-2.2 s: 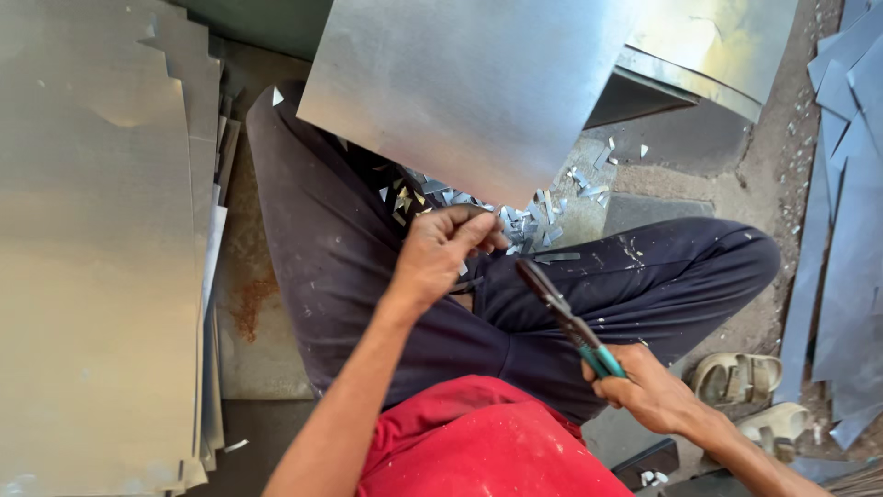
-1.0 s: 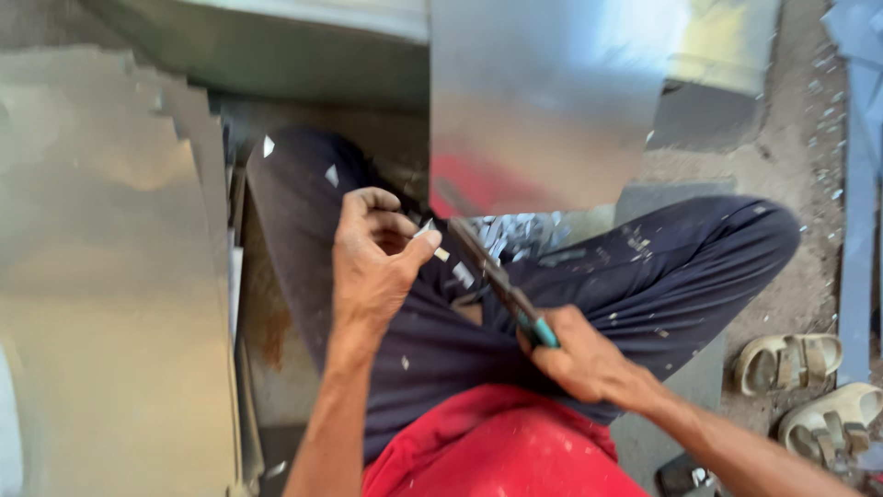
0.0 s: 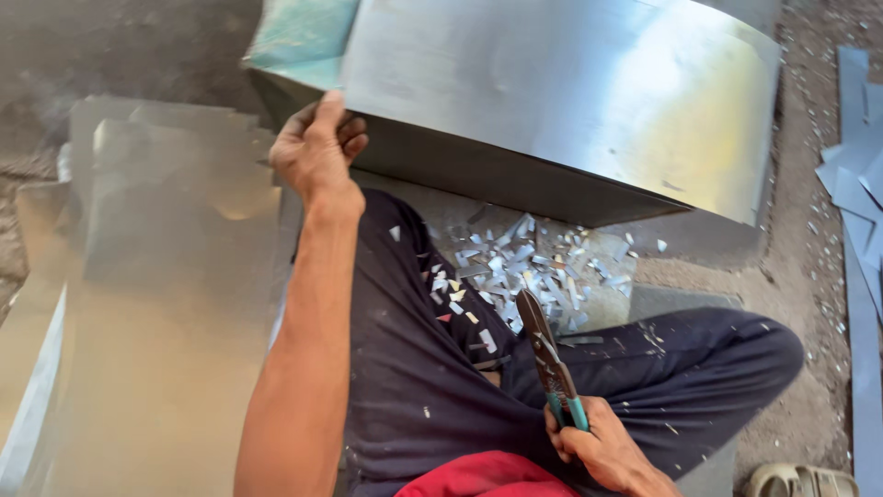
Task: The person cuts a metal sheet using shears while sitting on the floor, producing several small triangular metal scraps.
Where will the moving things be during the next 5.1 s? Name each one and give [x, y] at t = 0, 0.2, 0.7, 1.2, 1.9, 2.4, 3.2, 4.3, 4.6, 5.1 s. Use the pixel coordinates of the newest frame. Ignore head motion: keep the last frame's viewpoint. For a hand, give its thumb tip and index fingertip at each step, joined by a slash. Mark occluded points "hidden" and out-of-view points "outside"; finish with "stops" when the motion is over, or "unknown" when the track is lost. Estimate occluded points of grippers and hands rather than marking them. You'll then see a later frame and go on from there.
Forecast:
teal-handled metal shears: [550, 366] [522, 363] [489, 303] [522, 342] [548, 377] [558, 367] [607, 384] [590, 387] [539, 348] [523, 337]
silver metal sheet: [566, 90] [551, 97] [522, 126] [555, 111] [580, 179] [603, 203] [589, 152] [544, 163] [519, 173] [511, 171]
left hand: [333, 89]/[332, 95] [363, 171]/[366, 173] [396, 258]/[365, 258] [424, 119]/[422, 143] [488, 263]/[493, 260] [555, 274]/[555, 275] [598, 213]/[590, 254] [524, 226]/[518, 230] [492, 279]/[461, 216] [482, 273]/[455, 211]
right hand: [562, 436]/[559, 436] [555, 422]/[539, 405] [534, 355]/[504, 339] [559, 406]/[558, 401] [570, 460]/[542, 433] [555, 447]/[534, 414] [596, 455]/[566, 418] [618, 467]/[581, 427] [571, 419]/[527, 375] [552, 402]/[527, 377]

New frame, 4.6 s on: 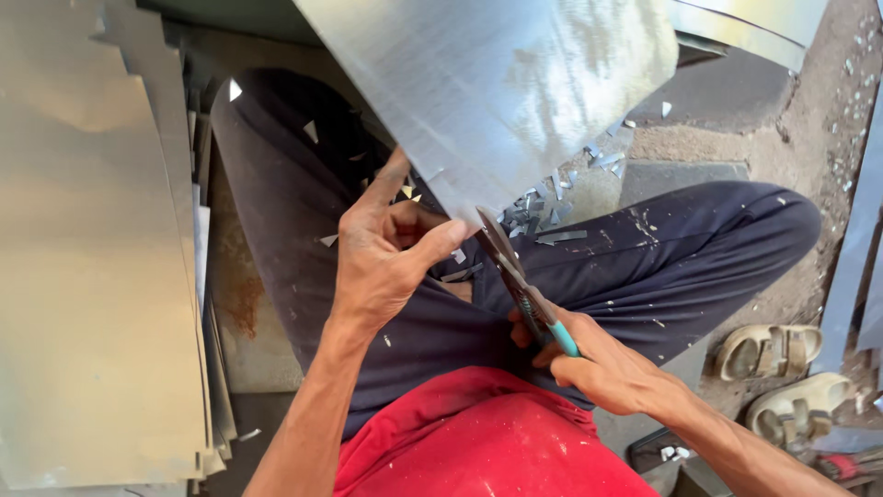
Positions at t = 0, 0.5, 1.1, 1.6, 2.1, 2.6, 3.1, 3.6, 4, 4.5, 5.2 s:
teal-handled metal shears: [526, 290] [507, 277] [510, 274] [616, 303] [630, 302] [608, 270] [601, 267] [594, 290] [572, 273] [602, 339] [568, 296]
silver metal sheet: [490, 69] [470, 66] [481, 57] [460, 17] outside [615, 17] [611, 18] outside outside outside outside
left hand: [461, 229]/[415, 140] [446, 224]/[406, 135] [428, 236]/[435, 168] [445, 202]/[433, 181] [573, 167]/[556, 147] [652, 197]/[629, 194] [656, 197]/[638, 180] [624, 197]/[606, 188] [635, 202]/[614, 183] [595, 205]/[589, 192] [604, 187]/[599, 203]
right hand: [562, 372]/[514, 318] [541, 353]/[513, 322] [544, 342]/[538, 331] [600, 378]/[586, 370] [595, 358]/[580, 344] [582, 341]/[565, 295] [569, 331]/[558, 319] [585, 368]/[555, 324] [556, 350]/[544, 336] [601, 414]/[583, 402] [560, 338]/[557, 328]

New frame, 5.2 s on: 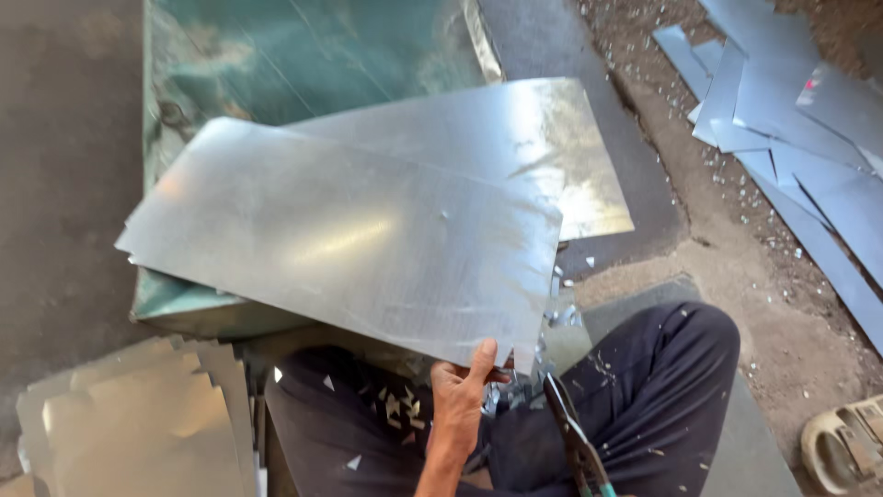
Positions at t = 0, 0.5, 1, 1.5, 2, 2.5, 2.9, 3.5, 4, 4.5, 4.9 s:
teal-handled metal shears: [575, 439] [534, 450] [500, 430] [559, 443] [551, 414] [549, 400] [541, 412] [530, 421] [510, 411] [462, 409] [452, 384]
silver metal sheet: [352, 235] [324, 229] [351, 243] [344, 234] outside outside outside stops
silver metal sheet: [504, 131] [504, 131] [504, 131] [504, 131] [504, 131] [504, 131] [407, 172] [422, 163] [457, 167] [477, 191] [488, 199]
left hand: [494, 342]/[505, 352] [429, 397]/[416, 373] [419, 409]/[404, 374] [285, 309]/[320, 342] outside outside [191, 306]/[176, 304] [267, 276]/[246, 271] [311, 338]/[318, 343] [343, 411]/[339, 400] [347, 409]/[325, 413]
right hand: [587, 489]/[582, 478] outside/[559, 496] [546, 480]/[538, 470] outside [590, 475]/[588, 464] [576, 457]/[574, 444] [588, 474]/[575, 464] [569, 481]/[565, 483] [533, 477]/[524, 472] [513, 456]/[496, 440] [496, 401]/[491, 395]

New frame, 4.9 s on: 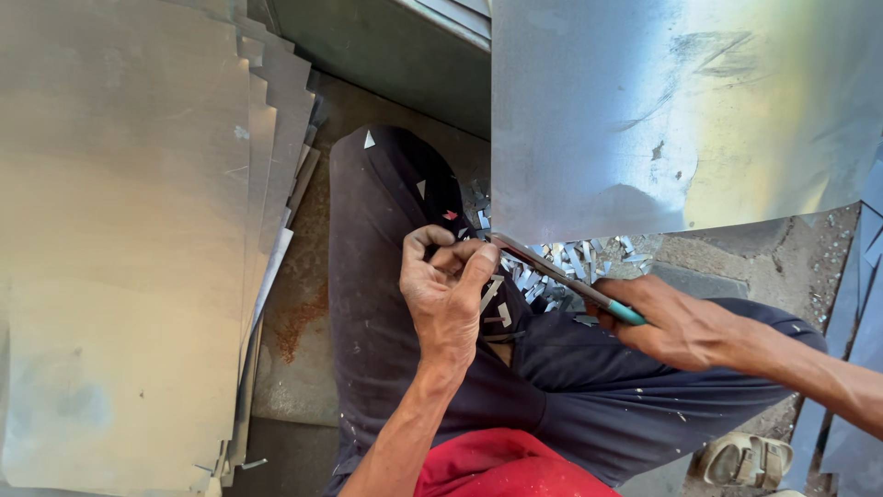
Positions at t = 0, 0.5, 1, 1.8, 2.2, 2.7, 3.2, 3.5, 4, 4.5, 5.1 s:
teal-handled metal shears: [568, 282] [571, 309] [584, 352] [576, 303] [647, 360] [664, 362] [628, 382] [591, 335] [579, 331] [587, 341] [647, 379]
silver metal sheet: [676, 104] [690, 82] [608, 118] [615, 145] [526, 85] [559, 110] [541, 114] [554, 131] [552, 139] [544, 131] [542, 77]
left hand: [491, 252]/[454, 239] [527, 21]/[494, 98] [541, 235]/[544, 235] [545, 160]/[524, 201] [653, 213]/[617, 265] [710, 276]/[697, 270] [635, 241]/[624, 234] [564, 276]/[547, 227] [554, 277]/[537, 210] [568, 297]/[563, 256] [569, 274]/[572, 258]
right hand: [622, 329]/[603, 315] [596, 370]/[592, 360] [597, 437]/[571, 400] [605, 370]/[598, 360] [641, 450]/[610, 413] [643, 433]/[627, 409] [637, 471]/[607, 437] [628, 427]/[583, 379] [618, 412]/[570, 363] [620, 415]/[610, 401] [629, 454]/[614, 441]

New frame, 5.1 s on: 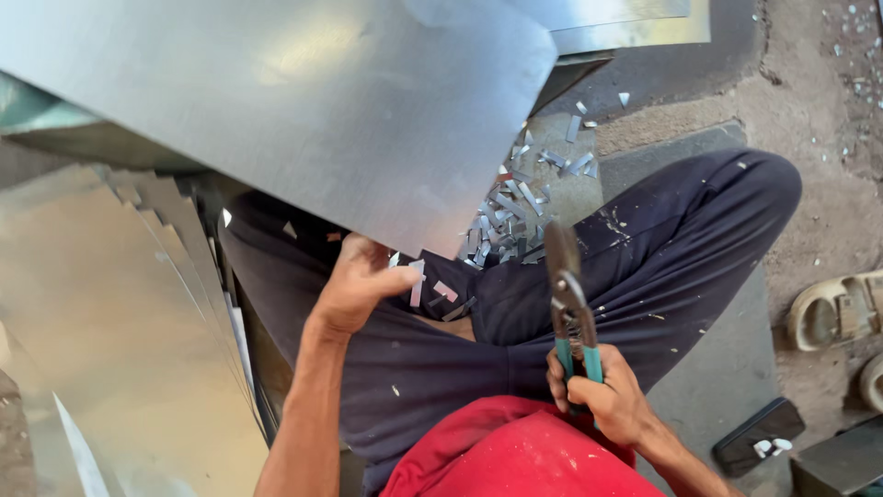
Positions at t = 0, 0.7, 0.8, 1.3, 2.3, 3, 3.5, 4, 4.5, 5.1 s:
teal-handled metal shears: [571, 306] [574, 292] [572, 290] [531, 321] [538, 296] [391, 296] [400, 291] [502, 313] [503, 282] [486, 262]
silver metal sheet: [324, 90] [488, 46] [480, 53] [373, 46] [229, 47] [237, 142] [257, 142] [302, 161] [305, 165] [281, 162]
left hand: [416, 255]/[419, 237] [593, 202]/[590, 200] [590, 204]/[586, 200] [496, 221]/[478, 215] [433, 189]/[439, 160] [249, 286]/[264, 281] [190, 240]/[225, 290] [414, 226]/[430, 223] [427, 217]/[443, 213] [404, 226]/[414, 228]
right hand: [576, 387]/[560, 380] [552, 361]/[531, 322] [547, 358]/[531, 331] [558, 383]/[558, 377] [543, 372]/[532, 363] [424, 366]/[409, 344] [435, 349]/[435, 339] [503, 390]/[474, 353] [505, 359]/[485, 327] [486, 332]/[483, 322]

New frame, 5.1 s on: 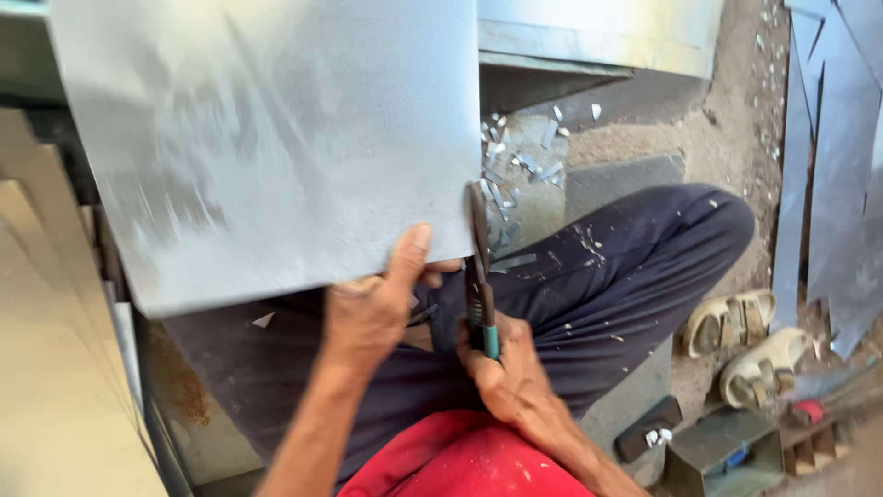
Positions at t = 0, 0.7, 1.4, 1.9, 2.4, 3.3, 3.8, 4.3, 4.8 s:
teal-handled metal shears: [480, 276] [457, 275] [424, 254] [408, 290] [439, 306] [575, 333] [570, 312] [571, 321] [546, 337]
silver metal sheet: [276, 131] [253, 110] [269, 125] [267, 111] [261, 119] [501, 94] [498, 83] [499, 92] [500, 97]
left hand: [422, 237]/[429, 239] [278, 273]/[227, 226] [277, 283]/[236, 235] [315, 256]/[276, 216] [333, 259]/[308, 227] [574, 253]/[581, 251] [573, 250]/[570, 237] [575, 242]/[575, 233] [421, 246]/[410, 218]
right hand: [475, 352]/[470, 340] [505, 350]/[471, 321] [482, 316]/[473, 303] [437, 383]/[411, 345] [465, 398]/[456, 388] [565, 414]/[532, 367] [565, 394]/[549, 369] [569, 407]/[554, 379] [560, 429]/[535, 399]

